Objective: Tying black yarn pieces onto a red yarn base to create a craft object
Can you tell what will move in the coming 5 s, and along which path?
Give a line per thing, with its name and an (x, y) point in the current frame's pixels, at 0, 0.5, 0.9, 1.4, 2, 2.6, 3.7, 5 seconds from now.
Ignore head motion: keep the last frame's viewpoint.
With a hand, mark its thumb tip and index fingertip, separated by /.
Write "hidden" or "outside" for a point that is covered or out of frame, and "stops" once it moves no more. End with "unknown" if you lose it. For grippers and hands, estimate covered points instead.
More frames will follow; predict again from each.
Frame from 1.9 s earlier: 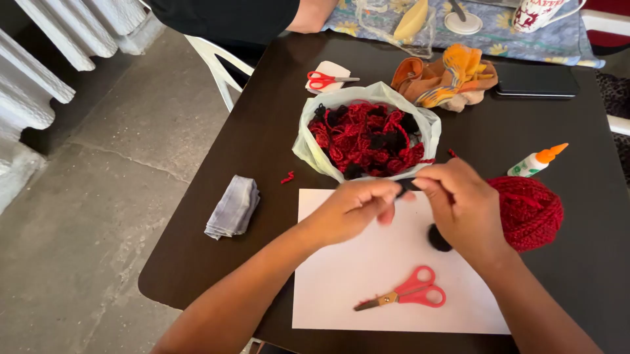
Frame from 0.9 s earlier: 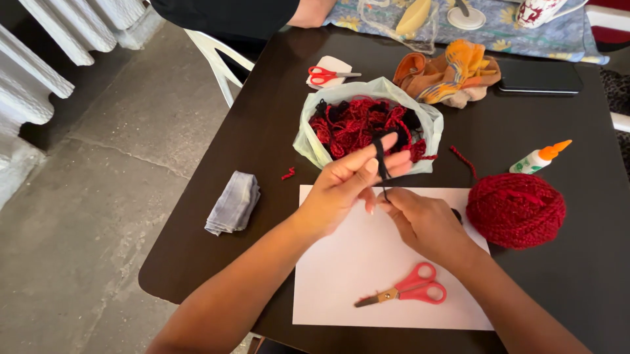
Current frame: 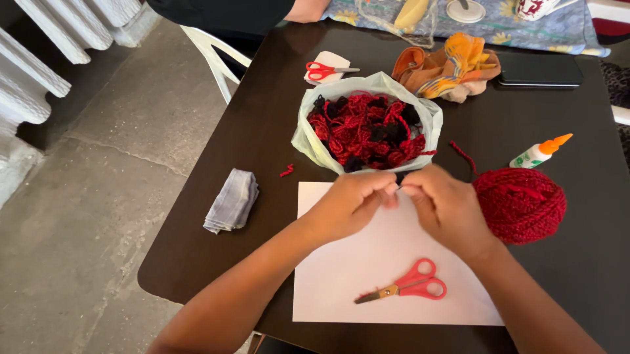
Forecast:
pink-handled scissors: (405, 284) (405, 284) (401, 280) (409, 239) (433, 223) (410, 269) stops
looped black yarn bundle: (400, 179) (369, 170) (365, 168) (382, 178) (383, 172) (358, 154) (375, 178) (393, 190)
left hand: (390, 188)/(395, 202) (368, 160)/(363, 182) (363, 157)/(360, 176) (377, 171)/(387, 190) (373, 175)/(379, 193) (349, 153)/(353, 173) (374, 161)/(383, 174) (389, 178)/(398, 181)
right hand: (406, 187)/(404, 188) (418, 266)/(428, 271) (445, 278)/(426, 273) (417, 268)/(394, 280) (424, 250)/(415, 254) (416, 226)/(420, 215) (453, 149)/(449, 166) (400, 191)/(380, 166)

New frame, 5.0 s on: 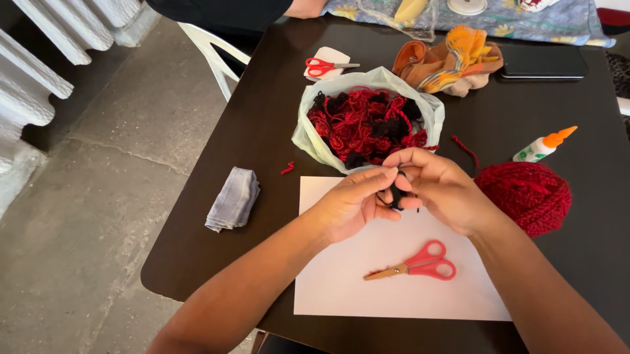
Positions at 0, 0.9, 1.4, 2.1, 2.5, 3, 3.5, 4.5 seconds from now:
pink-handled scissors: (413, 265) (413, 265) (413, 265) (413, 265) (413, 265) (413, 265) (409, 266) (404, 232)
looped black yarn bundle: (395, 187) (387, 173) (384, 173) (372, 170) (370, 168) (367, 163) (351, 152) (371, 163)
left hand: (390, 174)/(400, 178) (377, 150)/(393, 158) (374, 153)/(389, 158) (385, 172)/(387, 169) (381, 175)/(383, 170) (375, 171)/(373, 175) (356, 162)/(359, 160) (374, 175)/(375, 178)
right hand: (401, 188)/(381, 163) (373, 187)/(392, 176) (403, 171)/(400, 177) (401, 173)/(386, 177) (407, 161)/(401, 170) (430, 246)/(446, 257) (452, 264)/(437, 272) (448, 244)/(399, 290)

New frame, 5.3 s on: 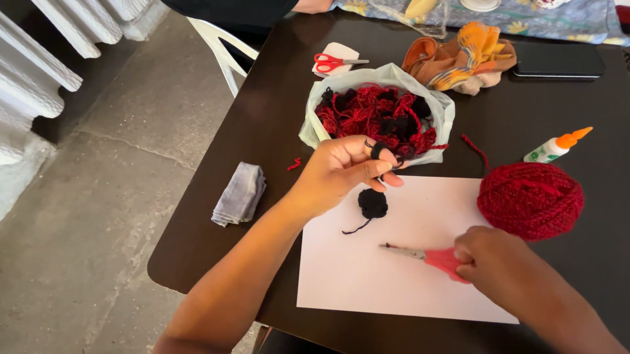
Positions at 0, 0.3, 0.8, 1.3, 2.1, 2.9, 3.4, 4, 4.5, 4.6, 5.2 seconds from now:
looped black yarn bundle: (380, 154) (388, 162) (389, 163) (395, 167) (389, 163) (397, 185) (403, 199) (399, 166) (392, 157) (383, 152) (391, 162)
left hand: (387, 164)/(387, 170) (393, 176)/(393, 178) (395, 175)/(394, 175) (397, 179)/(394, 181) (395, 170)/(394, 174) (385, 197)/(408, 192) (400, 211)/(418, 199) (394, 171)/(384, 149) (405, 167)/(404, 155) (394, 164)/(392, 158) (391, 173)/(391, 165)
right hand: (466, 271)/(487, 268) (445, 209)/(453, 211) (418, 176)/(418, 170) (419, 180)/(406, 181) (439, 171)/(415, 175) (423, 171)/(404, 158) (411, 194)/(413, 193) (427, 182)/(401, 169) (413, 172)/(402, 169) (411, 170)/(403, 169) (401, 181)/(402, 153)

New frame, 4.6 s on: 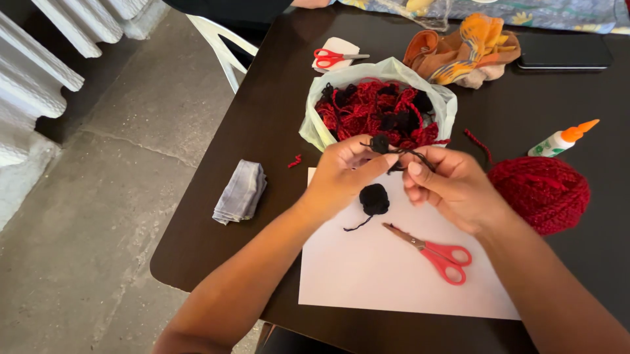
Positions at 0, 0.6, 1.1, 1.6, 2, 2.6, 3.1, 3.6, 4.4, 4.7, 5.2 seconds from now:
looped black yarn bundle: (382, 148) (391, 158) (394, 159) (402, 155) (401, 158) (394, 154) (383, 141) (390, 153) (399, 162) stops
left hand: (393, 161)/(391, 154) (390, 170)/(391, 162) (389, 167)/(388, 152) (386, 162)/(392, 165) (399, 167)/(401, 153) (391, 158)/(388, 155) (375, 150)/(378, 142) (383, 160)/(387, 155) (388, 169)/(398, 158) (389, 171)/(399, 158) (389, 169)/(397, 164)
right hand: (411, 166)/(403, 165) (401, 178)/(402, 149) (399, 170)/(397, 174) (399, 165)/(401, 168) (395, 167)/(395, 167) (399, 172)/(388, 174) (412, 175)/(398, 167) (413, 177)/(405, 175) (407, 178)/(409, 184) (404, 174)/(409, 183) (405, 180)/(408, 178)

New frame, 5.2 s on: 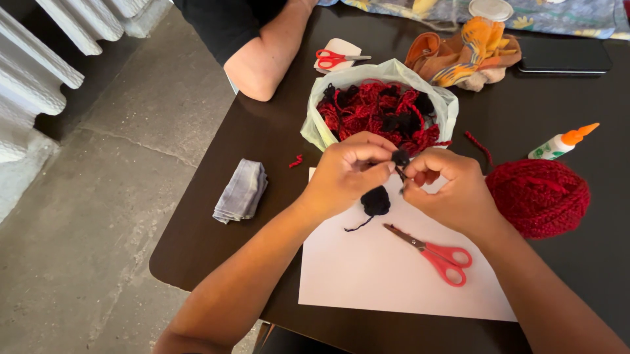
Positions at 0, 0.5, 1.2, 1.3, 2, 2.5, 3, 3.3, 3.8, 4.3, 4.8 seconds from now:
looped black yarn bundle: (400, 159) (379, 138) (393, 153) (393, 156) (392, 170) (401, 180) (404, 173) (393, 159) (389, 165) (385, 171) (381, 177)
left hand: (391, 170)/(398, 165) (375, 144)/(383, 145) (386, 159)/(386, 160) (387, 162)/(386, 160) (379, 158)/(385, 171) (386, 180)/(398, 181) (390, 174)/(394, 176) (384, 161)/(387, 160) (387, 173)/(384, 174) (392, 174)/(388, 174) (371, 168)/(367, 176)
right hand: (406, 180)/(409, 178) (411, 167)/(409, 164) (421, 166)/(425, 160) (401, 169)/(401, 162) (404, 167)/(402, 174) (399, 176)/(396, 173) (405, 172)/(404, 170) (398, 166)/(396, 163) (409, 181)/(392, 179) (404, 176)/(398, 176) (398, 187)/(391, 183)

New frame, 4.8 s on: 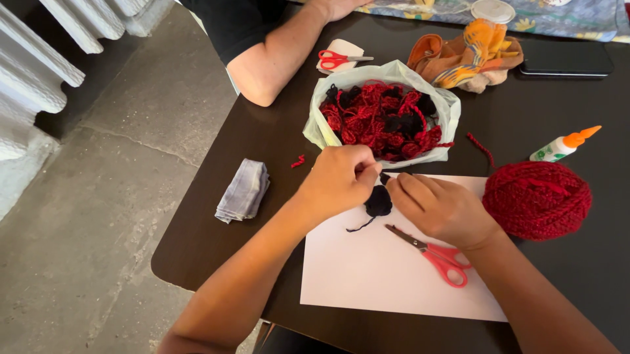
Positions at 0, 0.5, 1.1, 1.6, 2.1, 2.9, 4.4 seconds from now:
looped black yarn bundle: (384, 178) (392, 183) (393, 187) (395, 177) (395, 178) (404, 178) (400, 177)
left hand: (374, 169)/(370, 176) (384, 182)/(398, 176) (400, 185)/(399, 175) (406, 168)/(411, 165) (398, 165)/(397, 162) (403, 167)/(403, 160) (399, 165)/(400, 169)
right hand: (401, 188)/(393, 184) (414, 180)/(398, 174) (412, 162)/(411, 167) (409, 162)/(408, 168) (404, 170)/(400, 166) (411, 163)/(404, 163) (471, 159)/(452, 116)

